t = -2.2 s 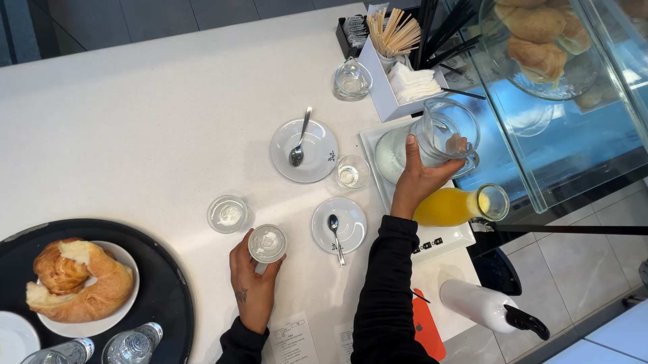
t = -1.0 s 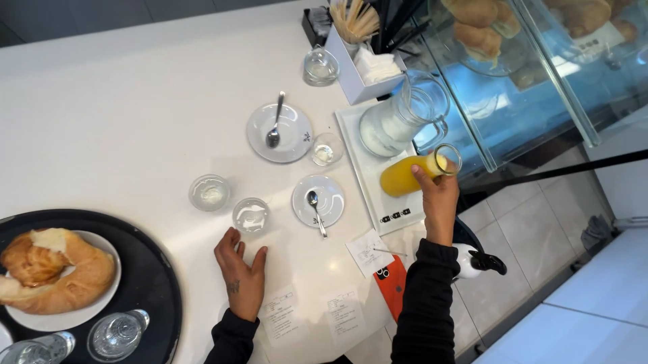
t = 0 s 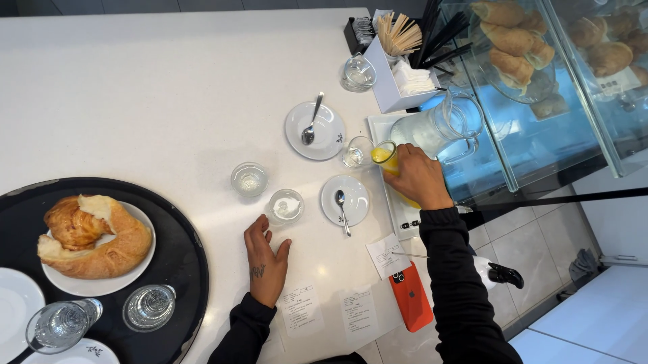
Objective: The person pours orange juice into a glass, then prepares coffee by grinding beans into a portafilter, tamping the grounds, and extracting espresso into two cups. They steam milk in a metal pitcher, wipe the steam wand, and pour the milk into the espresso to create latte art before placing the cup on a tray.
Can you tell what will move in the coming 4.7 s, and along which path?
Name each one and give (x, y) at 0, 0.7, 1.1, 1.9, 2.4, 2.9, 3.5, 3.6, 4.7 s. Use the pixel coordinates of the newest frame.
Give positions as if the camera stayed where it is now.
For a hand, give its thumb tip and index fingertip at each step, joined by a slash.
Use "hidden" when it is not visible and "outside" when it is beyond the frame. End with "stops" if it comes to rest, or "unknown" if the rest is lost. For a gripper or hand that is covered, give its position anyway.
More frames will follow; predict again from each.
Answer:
glass carafe of orange juice: (397, 172) (393, 171) (391, 172) (399, 168) (433, 176) hidden hidden hidden hidden
left hand: (287, 241)/(264, 216) (286, 241)/(262, 215) (286, 242)/(262, 217) (288, 333)/(273, 301) unknown
right hand: (386, 174)/(400, 157) (386, 174)/(398, 156) (384, 175)/(396, 156) (386, 163)/(404, 146) (435, 167)/(446, 155) (251, 309)/(266, 285) outside outside unknown

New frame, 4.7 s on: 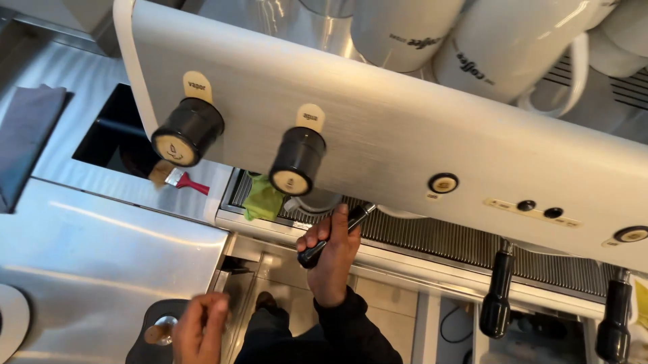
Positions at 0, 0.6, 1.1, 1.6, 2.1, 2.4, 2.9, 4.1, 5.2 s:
portafilter with black handle: (339, 233) (358, 249) (184, 191) (161, 128) (147, 131) (129, 158) (94, 160) (29, 277) outside
red-handled brush: (178, 179) (178, 179) (178, 179) (178, 179) (178, 179) (181, 177) (114, 135) (170, 167) (115, 215)
left hand: (223, 302)/(223, 298) (249, 336)/(250, 339) unknown
right hand: (343, 208)/(334, 223) (333, 266)/(338, 275) (177, 216)/(187, 230) (160, 143)/(172, 123) (152, 153)/(152, 139) (185, 188)/(184, 169) (125, 157)/(118, 141) (180, 182)/(180, 167) outside

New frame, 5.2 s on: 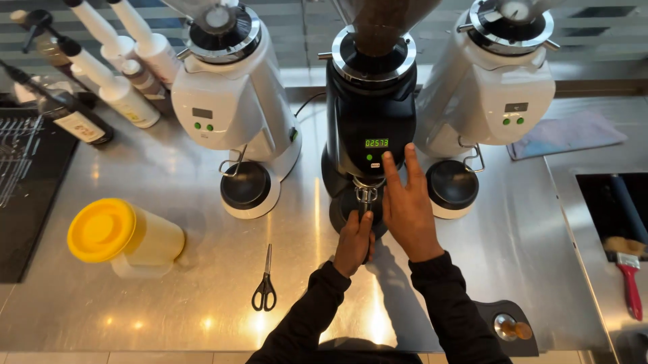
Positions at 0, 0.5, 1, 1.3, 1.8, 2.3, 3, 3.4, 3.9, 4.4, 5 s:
portafilter with black handle: (366, 204) (366, 208) (367, 200) (364, 203) (363, 202) (363, 204) (360, 206) (358, 201) (354, 201) (353, 197) (346, 202)
left hand: (369, 214)/(368, 228) (374, 216)/(372, 227) (374, 208)/(374, 218) (372, 207)/(373, 216) (372, 209)/(371, 218) (368, 209)/(367, 219) (366, 210)/(363, 221) (362, 208)/(359, 218) (355, 207)/(354, 220) (354, 205)/(355, 218) (347, 212)/(348, 223)
right hand: (389, 189)/(389, 154) (394, 197)/(381, 157) (388, 194)/(398, 150) (390, 189)/(392, 147) (399, 191)/(390, 149) (399, 172)/(386, 144) (392, 169)/(378, 145) (394, 168)/(380, 145) (391, 170)/(378, 145) (392, 168)/(378, 145) (437, 204)/(442, 174)

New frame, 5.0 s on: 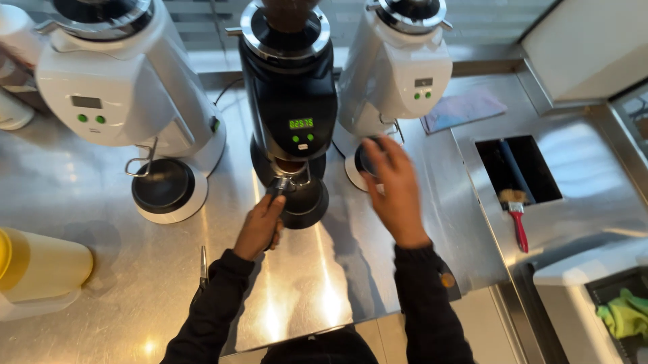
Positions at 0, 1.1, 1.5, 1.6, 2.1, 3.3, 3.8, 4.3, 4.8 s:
portafilter with black handle: (280, 188) (482, 280) (496, 290) (494, 293) (468, 278) outside outside outside outside
metal tamper with wooden handle: hidden (539, 260) (530, 269) (529, 271) (532, 267) hidden hidden hidden (454, 284)
left hand: (283, 198)/(286, 210) (474, 301)/(460, 309) (491, 310)/(474, 317) (489, 311)/(473, 320) (464, 301)/(449, 306) outside unknown
right hand: (368, 178)/(369, 149) (519, 256)/(529, 254) (509, 265)/(525, 265) (507, 267)/(522, 266) (516, 261)/(518, 262) outside outside outside outside

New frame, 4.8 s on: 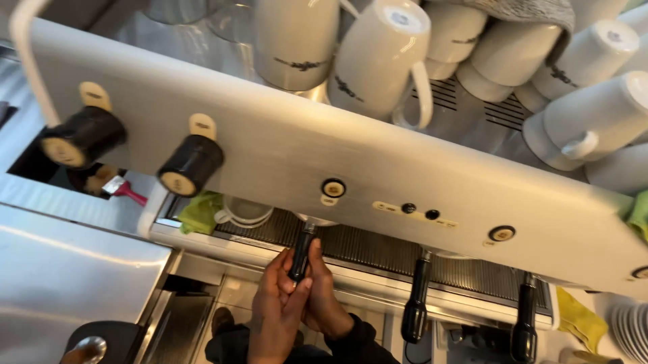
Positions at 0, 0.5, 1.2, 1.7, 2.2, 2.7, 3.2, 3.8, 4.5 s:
portafilter with black handle: (303, 249) (300, 266) stops
white coffee cup: (246, 210) (246, 210) (234, 211) (272, 222) (279, 232) (336, 242) (332, 242) (332, 242) (341, 238)
white coffee cup: (246, 223) hidden hidden hidden (247, 223) (276, 226) (282, 225) stops
small green cloth: (200, 212) (200, 212) (200, 212) (200, 212) (200, 212) hidden hidden (228, 245) (297, 255)
left hand: (306, 279)/(284, 250) (201, 235)/(202, 230) (242, 232)/(238, 198) (246, 227)/(248, 215) (209, 206)/(237, 198) (289, 240)/(268, 207) (217, 235)/(218, 218) (233, 262)/(227, 250) (312, 275)/(310, 264)
right hand: (321, 241)/(289, 265) (296, 251)/(276, 261) (228, 229)/(230, 221) (283, 234)/(270, 234) (309, 251)/(297, 253) (350, 251)/(345, 249) (367, 253)/(377, 227) (359, 263)/(370, 239) (331, 252)/(349, 226)

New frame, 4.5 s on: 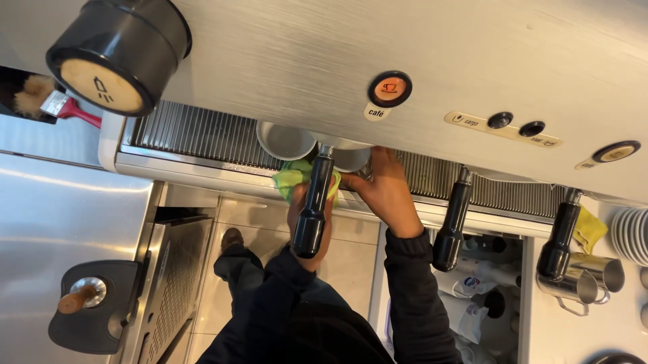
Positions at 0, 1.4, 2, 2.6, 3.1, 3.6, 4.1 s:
steel milk pitcher: (571, 285) (571, 285) (554, 302) (439, 301) (431, 310) (450, 358) outside
milk bag in white plastic holder: (466, 318) (466, 318) (466, 318) (466, 318) (462, 320) outside outside
right hand: (341, 174)/(361, 142) (577, 311)/(605, 322) (551, 330)/(536, 326) (426, 314)/(436, 317) (433, 318)/(438, 323) outside outside

